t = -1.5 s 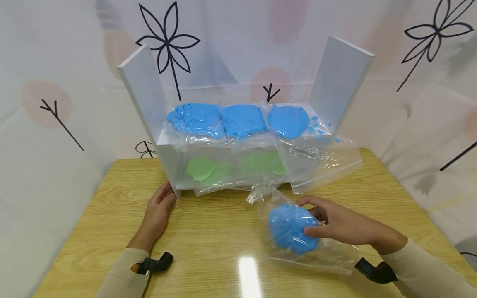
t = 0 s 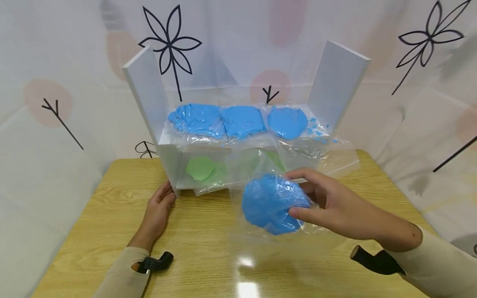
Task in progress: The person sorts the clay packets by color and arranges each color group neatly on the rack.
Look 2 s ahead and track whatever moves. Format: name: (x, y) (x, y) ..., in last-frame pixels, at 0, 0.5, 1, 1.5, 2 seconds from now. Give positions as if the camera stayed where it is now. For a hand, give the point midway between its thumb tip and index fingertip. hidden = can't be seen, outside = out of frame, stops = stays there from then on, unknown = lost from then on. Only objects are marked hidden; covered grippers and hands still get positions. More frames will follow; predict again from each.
blue clay packet in clear plastic bag: (275, 204) (282, 161) (281, 128) (277, 109) (273, 111)
right hand: (294, 195) (302, 155) (300, 120) (295, 104) (289, 99)

